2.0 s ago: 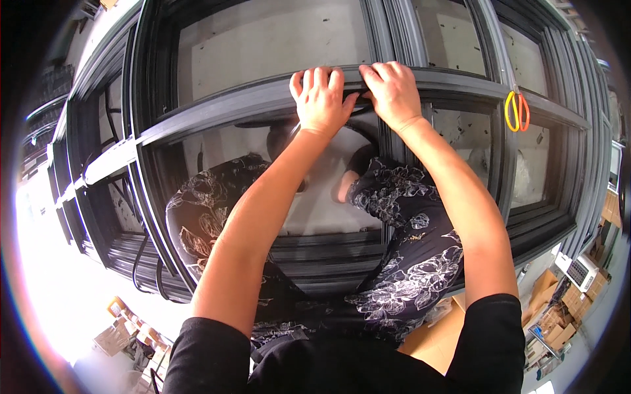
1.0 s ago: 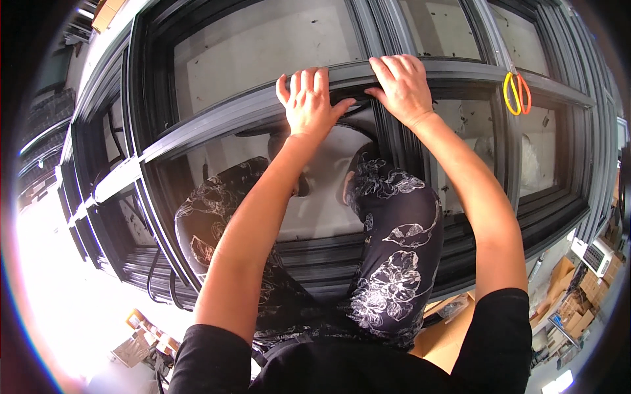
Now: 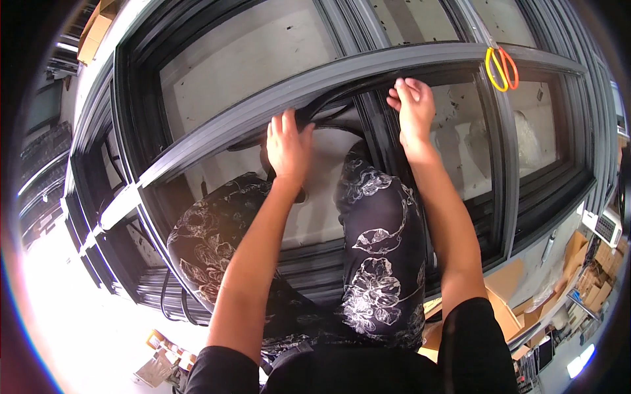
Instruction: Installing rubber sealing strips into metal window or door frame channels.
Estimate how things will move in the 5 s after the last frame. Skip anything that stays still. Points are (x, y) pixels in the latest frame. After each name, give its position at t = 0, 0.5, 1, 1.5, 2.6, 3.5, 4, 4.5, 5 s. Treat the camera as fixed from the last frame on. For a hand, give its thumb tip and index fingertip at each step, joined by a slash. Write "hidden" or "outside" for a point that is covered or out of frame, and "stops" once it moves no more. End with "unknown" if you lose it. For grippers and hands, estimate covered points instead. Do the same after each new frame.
black rubber sealing strip: (330, 97) (347, 122) (325, 100) (330, 97) (312, 103) (306, 110) (270, 124) (256, 130) (269, 124)
left hand: (310, 123)/(293, 108) (319, 156)/(325, 138) (294, 114)/(289, 112) (295, 110)/(288, 110) (300, 108)/(293, 108) (303, 107)/(297, 107) (225, 165)/(224, 154) (193, 171)/(190, 163) (192, 166)/(189, 155)
right hand: (396, 81)/(400, 81) (382, 80)/(382, 85) (376, 78)/(383, 81) (394, 71)/(401, 44) (337, 90)/(349, 62) (311, 95)/(313, 74) (314, 96)/(316, 72) (340, 90)/(346, 59) (378, 81)/(385, 52)

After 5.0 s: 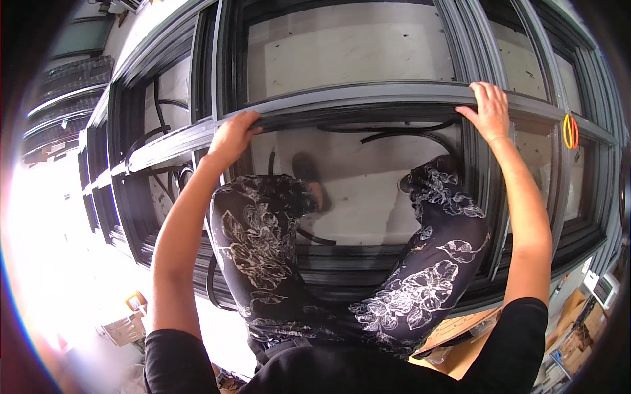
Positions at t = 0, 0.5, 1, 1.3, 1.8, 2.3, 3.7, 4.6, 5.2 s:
scissors with yellow and orange handles: (569, 120) (569, 120) (569, 120) (569, 120) (572, 121) (534, 119) (364, 219) (409, 237) (309, 309)
black rubber sealing strip: (357, 114) (339, 113) (362, 127) (383, 122) (365, 123) (356, 121) (406, 127) (396, 146) (347, 202)
left hand: (259, 131)/(258, 119) (250, 133)/(247, 132) (257, 134)/(270, 133) (245, 141)/(254, 139) (234, 143)/(243, 141) (243, 136)/(254, 127) (338, 133)/(350, 125) (339, 147)/(353, 153) (276, 141)/(291, 134)
right hand: (460, 107)/(473, 84) (329, 124)/(318, 103) (309, 123)/(302, 115) (392, 109)/(393, 99) (577, 124)/(575, 117) (528, 129)/(530, 118) (389, 211)/(411, 159) (424, 223)/(447, 190) (388, 288)/(380, 234)

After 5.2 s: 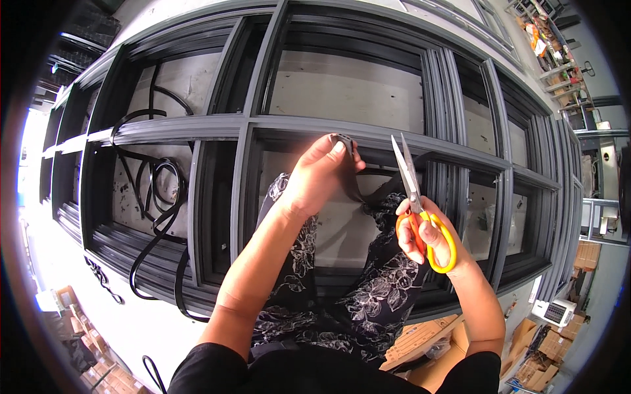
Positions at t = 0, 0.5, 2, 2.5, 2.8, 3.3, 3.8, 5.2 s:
scissors with yellow and orange handles: (417, 209) (302, 276) (333, 286) (337, 295) (339, 296) (340, 289) (338, 289) (386, 313)
black rubber sealing strip: (380, 193) (349, 167) (347, 190) (353, 190) (356, 190) (358, 185) (355, 184) (372, 184)
left hand: (340, 144)/(351, 143) (271, 183)/(273, 176) (289, 235)/(299, 222) (290, 239)/(299, 227) (291, 233)/(298, 219) (281, 224)/(292, 211) (283, 224)/(293, 211) (378, 257)/(380, 243)
right hand: (428, 223)/(400, 213) (302, 275)/(288, 278) (323, 291)/(320, 299) (323, 303)/(324, 302) (329, 307)/(328, 304) (334, 297)/(328, 298) (329, 295)/(326, 296) (370, 317)/(372, 306)

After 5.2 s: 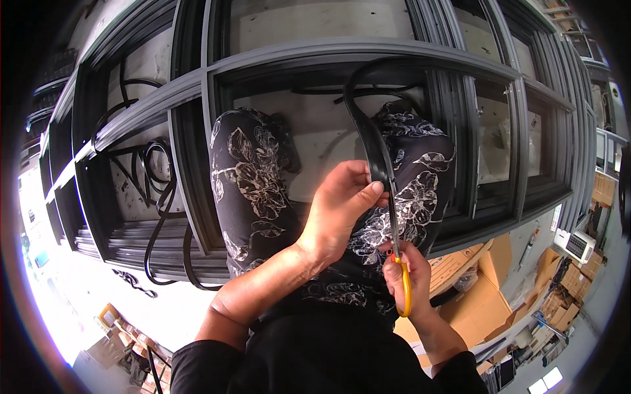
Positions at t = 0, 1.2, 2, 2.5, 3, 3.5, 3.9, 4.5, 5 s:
scissors with yellow and orange handles: (398, 256) (484, 213) (514, 220) (507, 207) hidden hidden hidden hidden hidden
black rubber sealing strip: (351, 97) (375, 63) (322, 69) (301, 76) (323, 65) (337, 73) (335, 73) (326, 65) (324, 64)
left hand: (376, 187)/(376, 170) (208, 95)/(213, 93) (191, 80)/(195, 80) (197, 99)/(207, 95) (236, 80)/(249, 83) (249, 71)/(256, 74) (246, 72)/(251, 76) (240, 72)/(245, 76) (241, 78)/(244, 78)
right hand: (379, 264)/(382, 249) (476, 213)/(483, 214) (513, 211)/(520, 211) (271, 84)/(266, 62) (272, 77)/(276, 71) (277, 74)/(285, 70) (278, 72)/(282, 71) (265, 65)/(259, 55) (256, 71)/(254, 49)

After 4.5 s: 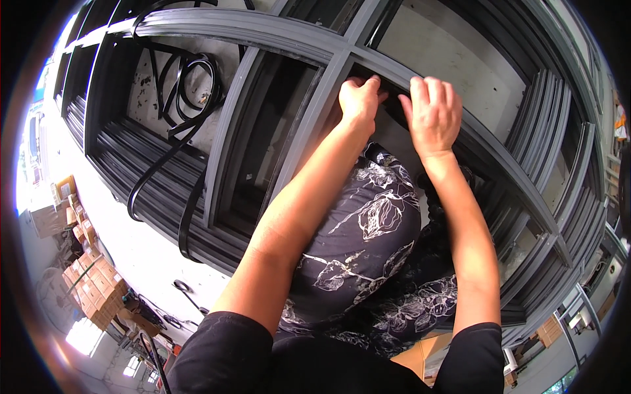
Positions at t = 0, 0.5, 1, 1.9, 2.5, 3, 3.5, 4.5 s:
black rubber sealing strip: (462, 150) (458, 142) (452, 142) (450, 139) (448, 137) (460, 155) (462, 157) (444, 148)
left hand: (375, 75)/(374, 79) (370, 80)/(371, 80) (370, 86)/(368, 81) (365, 86)/(368, 79) (370, 85)/(369, 79) (372, 92)/(372, 87) (386, 96)/(387, 93) (369, 89)/(368, 88)
right hand: (410, 96)/(416, 85) (393, 89)/(411, 70) (387, 87)/(411, 75) (370, 80)/(388, 66) (367, 78)/(381, 62) (398, 93)/(418, 80) (406, 100)/(426, 88) (417, 109)/(430, 86)

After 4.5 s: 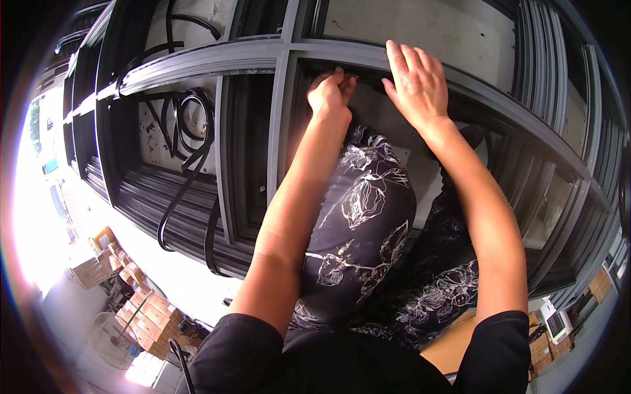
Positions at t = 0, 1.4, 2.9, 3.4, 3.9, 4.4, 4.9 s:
black rubber sealing strip: (434, 105) (446, 96) (436, 91) (437, 95) (432, 95) (440, 99) (439, 100)
left hand: (338, 70)/(337, 70) (270, 115)/(269, 111) (269, 113)/(268, 110) (386, 83)/(395, 44) (400, 83)/(417, 52) (410, 84)/(428, 57) (417, 88)/(432, 59)
right hand: (390, 74)/(391, 44) (382, 55)/(375, 40) (419, 66)/(412, 46) (435, 76)/(431, 54) (447, 98)/(455, 65) (448, 84)/(449, 64) (442, 83)/(444, 64)

